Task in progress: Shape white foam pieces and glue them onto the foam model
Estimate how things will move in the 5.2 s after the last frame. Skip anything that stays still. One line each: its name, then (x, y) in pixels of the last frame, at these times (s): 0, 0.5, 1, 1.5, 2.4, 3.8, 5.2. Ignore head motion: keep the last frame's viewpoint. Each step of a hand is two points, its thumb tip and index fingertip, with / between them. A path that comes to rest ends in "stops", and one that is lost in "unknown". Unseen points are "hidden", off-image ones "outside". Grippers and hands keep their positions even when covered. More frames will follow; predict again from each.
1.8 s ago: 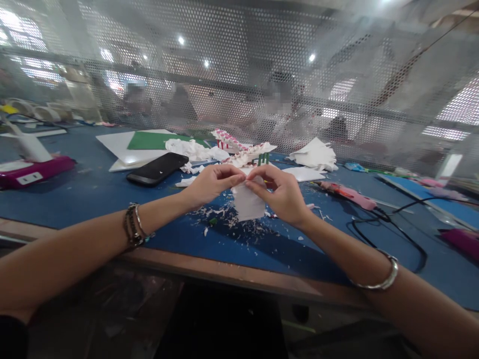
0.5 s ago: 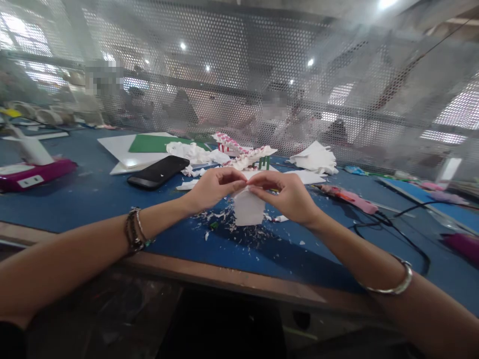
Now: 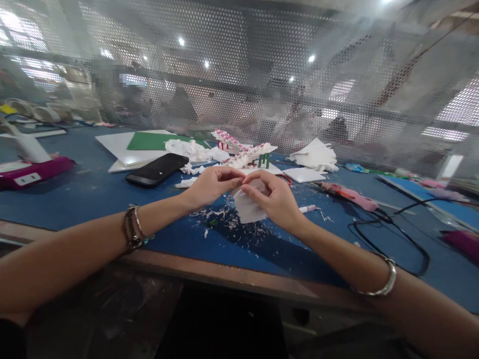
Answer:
small thin white foam sheet: (249, 203) (258, 200) (261, 200) (263, 200) (260, 197) (258, 200) (260, 197)
right hand: (244, 188)/(243, 187) (249, 188)/(243, 184) (250, 188)/(246, 185) (250, 187)/(253, 188) (253, 181)/(259, 185) (251, 193)/(247, 189) (251, 185)/(252, 185)

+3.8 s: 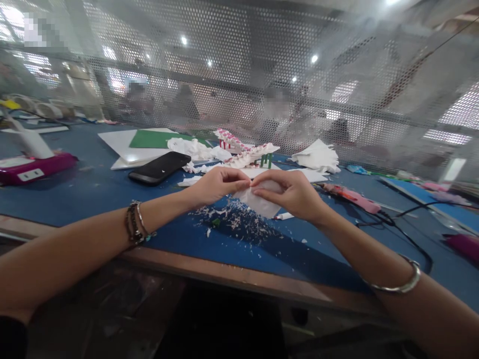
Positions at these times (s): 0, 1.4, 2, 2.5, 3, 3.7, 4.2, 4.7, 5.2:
left hand: (249, 185)/(249, 190) (252, 185)/(252, 185) (250, 183)/(251, 184) (251, 182)/(252, 184) (250, 181)/(250, 178) (252, 180)/(254, 186) (250, 183)/(255, 181) (250, 181)/(253, 182) (248, 181)/(251, 185)
right hand: (255, 192)/(251, 188) (255, 185)/(255, 185) (261, 177)/(262, 181) (256, 181)/(257, 180) (256, 183)/(255, 180) (258, 185)/(259, 183) (255, 183)/(255, 182) (254, 186)/(249, 182) (250, 192)/(248, 185)

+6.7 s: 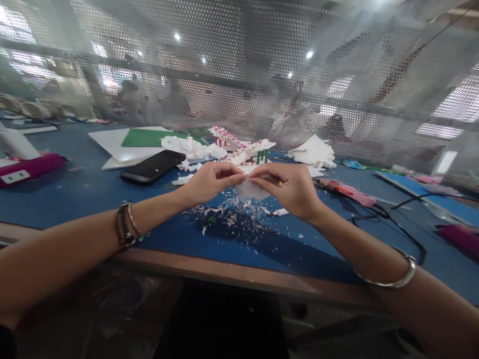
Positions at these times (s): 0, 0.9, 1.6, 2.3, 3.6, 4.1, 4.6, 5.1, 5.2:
small thin white foam sheet: (253, 187) (254, 190) (258, 191) (264, 194) (260, 194) (256, 193) (258, 196) (255, 189) (255, 189)
left hand: (245, 180)/(244, 184) (244, 179)/(245, 183) (246, 177)/(244, 180) (245, 181)/(243, 185) (246, 182)/(243, 188) (246, 184)/(244, 190) (247, 186)/(249, 186) (244, 177)/(250, 176) (243, 175)/(249, 174)

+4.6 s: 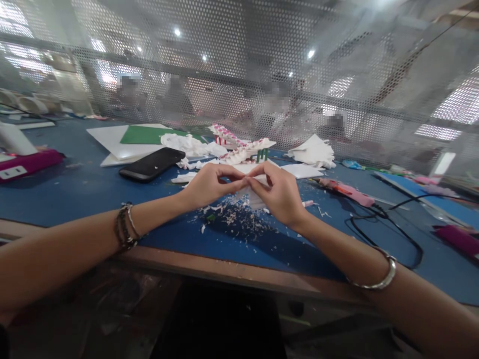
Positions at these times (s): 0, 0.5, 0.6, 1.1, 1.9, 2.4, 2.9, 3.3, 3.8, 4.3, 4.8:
small thin white foam sheet: (257, 194) (255, 187) (254, 187) (253, 189) (249, 186) (251, 189) (254, 190) (252, 188) (250, 185) (252, 185) (253, 187)
left hand: (247, 184)/(248, 185) (244, 175)/(249, 174) (243, 174)/(249, 173) (244, 173)/(246, 169) (246, 177)/(251, 171) (245, 177)/(250, 173) (246, 176)/(251, 173) (245, 173)/(245, 173) (242, 171)/(238, 171) (245, 175)/(241, 174) (248, 179)/(243, 178)
right hand: (247, 179)/(248, 181) (251, 174)/(251, 175) (251, 174)/(253, 175) (249, 177)/(252, 176) (250, 176)/(248, 177) (251, 177)/(253, 180) (252, 174)/(259, 176) (252, 173)/(259, 163) (257, 170)/(250, 171) (250, 177)/(246, 173) (255, 172)/(253, 181)

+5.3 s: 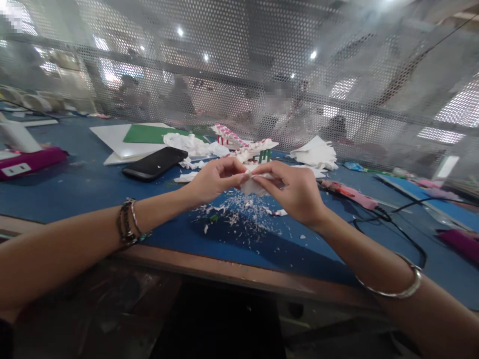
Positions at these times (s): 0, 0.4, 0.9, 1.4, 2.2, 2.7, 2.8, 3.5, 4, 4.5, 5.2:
small thin white foam sheet: (254, 185) (256, 187) (255, 187) (258, 191) (261, 189) (259, 191) (259, 191) (251, 194) (247, 196) (254, 187) (255, 184)
left hand: (249, 178)/(246, 178) (250, 179)/(249, 180) (249, 179)/(252, 180) (249, 184)/(247, 183) (255, 186)/(258, 183) (250, 181)/(255, 180) (249, 180)/(255, 179) (251, 182)/(249, 182) (255, 178)/(239, 169) (255, 178)/(250, 170) (253, 179)/(265, 171)
right hand: (255, 179)/(251, 178) (257, 178)/(255, 181) (255, 180)/(256, 182) (254, 181)/(257, 184) (255, 177)/(259, 179) (256, 178)/(258, 181) (256, 179)/(259, 181) (251, 185)/(255, 184) (247, 187)/(241, 176) (253, 178)/(247, 174) (255, 176)/(257, 175)

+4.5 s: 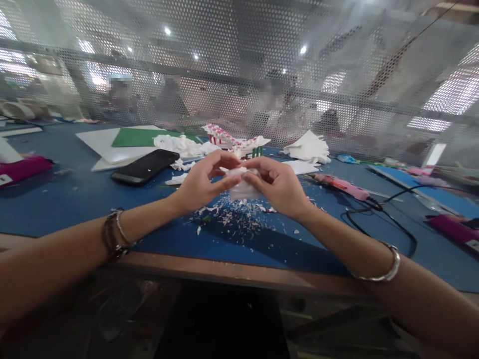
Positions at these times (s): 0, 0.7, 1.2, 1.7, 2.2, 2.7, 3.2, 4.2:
left hand: (244, 176)/(239, 168) (243, 177)/(255, 168) (238, 174)/(248, 179) (243, 177)/(253, 183) (239, 174)/(245, 173) (238, 174)/(242, 174) (237, 174)/(244, 171) (238, 177)/(249, 175)
right hand: (242, 176)/(236, 172) (244, 174)/(245, 172) (243, 174)/(246, 177) (244, 177)/(246, 179) (240, 176)/(245, 180) (240, 181)/(237, 171) (241, 183)/(235, 176) (245, 175)/(242, 177)

